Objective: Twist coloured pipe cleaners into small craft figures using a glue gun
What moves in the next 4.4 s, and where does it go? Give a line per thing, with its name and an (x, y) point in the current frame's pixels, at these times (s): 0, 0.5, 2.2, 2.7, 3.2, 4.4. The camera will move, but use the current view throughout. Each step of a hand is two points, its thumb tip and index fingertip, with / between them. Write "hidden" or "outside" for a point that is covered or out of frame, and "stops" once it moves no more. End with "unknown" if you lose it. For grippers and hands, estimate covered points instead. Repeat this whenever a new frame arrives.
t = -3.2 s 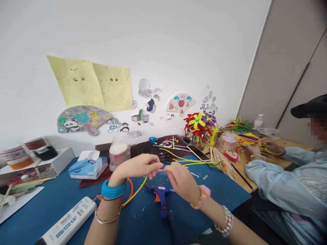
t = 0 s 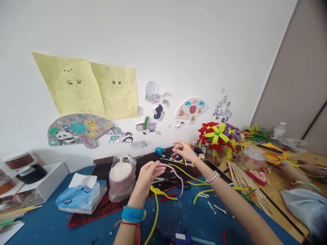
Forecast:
pink pipe cleaner: (177, 175) (171, 159) (202, 184) (196, 173) (191, 172) (178, 160)
left hand: (161, 161)/(157, 166) (156, 159)/(156, 166) (203, 199)/(205, 201) (200, 197)/(202, 199) (197, 194)/(196, 195) (175, 181)/(172, 182)
right hand: (174, 151)/(173, 147) (179, 154)/(179, 153) (178, 190)/(176, 183) (192, 193)/(191, 195) unknown

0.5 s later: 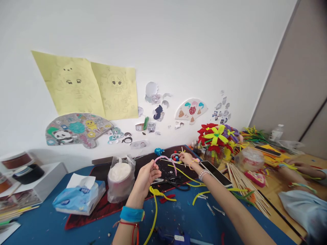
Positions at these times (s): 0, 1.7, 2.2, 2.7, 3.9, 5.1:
pink pipe cleaner: (170, 160) (206, 189) (199, 177) (194, 177) (180, 164) (185, 162)
yellow pipe cleaner: (189, 178) (189, 178) (189, 178) (189, 178) (188, 180) (209, 197)
left hand: (156, 160)/(156, 166) (202, 200)/(204, 202) (200, 198)/(201, 200) (196, 195)/(195, 196) (175, 182)/(171, 183) (174, 180)/(173, 181)
right hand: (178, 155)/(178, 153) (177, 191)/(175, 184) (191, 194)/(190, 196) unknown

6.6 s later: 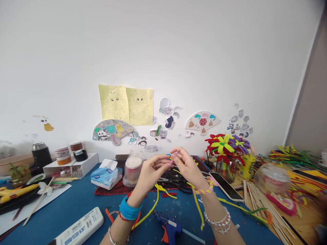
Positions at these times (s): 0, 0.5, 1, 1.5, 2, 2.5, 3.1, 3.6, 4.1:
pink pipe cleaner: (174, 157) (171, 162) (171, 166) (163, 179) (167, 178) (198, 160) (162, 195) (169, 200) (165, 204)
yellow pipe cleaner: (195, 195) (192, 191) (196, 195) (185, 196) (187, 196) (183, 166) (182, 195) stops
left hand: (171, 164)/(170, 158) (169, 165)/(169, 165) (167, 165)/(167, 163) (162, 169)/(169, 166) (164, 164)/(166, 165) (167, 162)/(166, 167) (161, 169)/(167, 164) (161, 169)/(171, 167) (159, 169)/(169, 166)
right hand: (173, 156)/(171, 154) (170, 162)/(166, 153) (169, 161)/(170, 163) (169, 160)/(170, 165) (169, 159)/(170, 164) (170, 162)/(171, 164) (170, 161)/(171, 167) (170, 162)/(174, 171) (169, 164)/(172, 171)

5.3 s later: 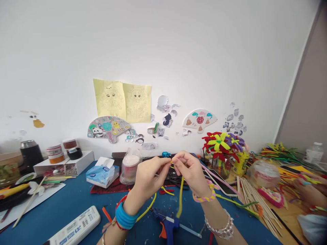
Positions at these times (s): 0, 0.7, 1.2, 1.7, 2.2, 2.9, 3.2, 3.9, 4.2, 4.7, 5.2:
pink pipe cleaner: (208, 174) (249, 184) (258, 145) (218, 136) (235, 136) (203, 143) (212, 130) (204, 145) (208, 152) (204, 158) (217, 157)
yellow pipe cleaner: (181, 189) (181, 168) (201, 202) (206, 200) (203, 203) (201, 201) (204, 202) (198, 200) (198, 201) (200, 198) (206, 198)
left hand: (169, 164)/(170, 162) (165, 163)/(167, 166) (168, 161)/(169, 166) (167, 167)/(172, 165) (168, 163)/(170, 168) (166, 162)/(166, 159) (166, 164)/(170, 161) (166, 161)/(167, 164) (168, 160)/(167, 168) (172, 164)/(172, 164) (172, 170)/(171, 179)
right hand: (174, 159)/(173, 163) (176, 161)/(172, 162) (178, 160)/(174, 160) (177, 161)/(175, 163) (178, 161)/(174, 162) (177, 159)/(174, 159) (175, 161)/(172, 160) (176, 161)/(176, 155) (177, 164)/(177, 157) (178, 160)/(178, 152) (181, 166)/(182, 155)

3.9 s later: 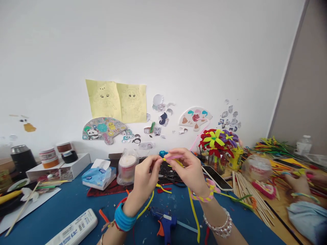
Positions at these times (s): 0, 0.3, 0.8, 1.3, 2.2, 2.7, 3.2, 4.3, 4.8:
pink pipe cleaner: (196, 143) (199, 149) (196, 156) (209, 154) (231, 163) (256, 183) (244, 181) (252, 161) (223, 148)
yellow pipe cleaner: (191, 197) (191, 197) (192, 194) (198, 195) (204, 196) (206, 199) (204, 198) (203, 199) (204, 193)
left hand: (160, 160)/(161, 163) (162, 159)/(161, 167) (165, 163)/(166, 163) (165, 169)/(165, 178) (169, 167)/(167, 171) (168, 169)/(166, 185) (172, 168)/(172, 170) (166, 163)/(167, 167) (165, 169)/(170, 164)
right hand: (169, 160)/(169, 153) (170, 163)/(170, 155) (171, 159)/(172, 151) (174, 164)/(174, 153) (179, 162)/(176, 152) (181, 163)/(177, 154) (181, 160)/(178, 151) stops

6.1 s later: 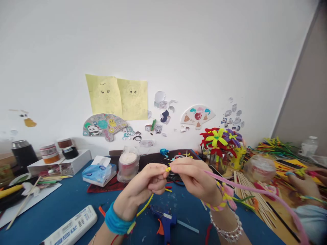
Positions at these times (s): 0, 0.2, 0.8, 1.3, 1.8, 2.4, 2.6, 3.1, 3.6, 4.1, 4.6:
pink pipe cleaner: (245, 188) (216, 149) (182, 142) (175, 148) (163, 187) (151, 193) (153, 192) (168, 175) (164, 171) (171, 177) (154, 198)
yellow pipe cleaner: (217, 185) (200, 190) (192, 188) (168, 157) (154, 200) (161, 174) (163, 175) (160, 201) (136, 204) (140, 207) (124, 207)
left hand: (169, 170)/(164, 179) (164, 156)/(167, 161) (155, 151)/(154, 156) (167, 159)/(162, 163) (163, 169)/(163, 156) (164, 189)/(171, 169) (165, 192)/(171, 168) (164, 178)/(172, 169) (164, 172)/(166, 181) (172, 178)/(177, 185) (175, 184)/(180, 196)
right hand: (180, 171)/(170, 169) (177, 158)/(173, 148) (172, 158)/(166, 151) (164, 162)/(158, 146) (156, 178)/(146, 166) (157, 178)/(145, 163) (156, 180)/(145, 164) (162, 178)/(150, 172) (172, 172)/(167, 164) (177, 169)/(172, 169) (188, 173)/(178, 158)

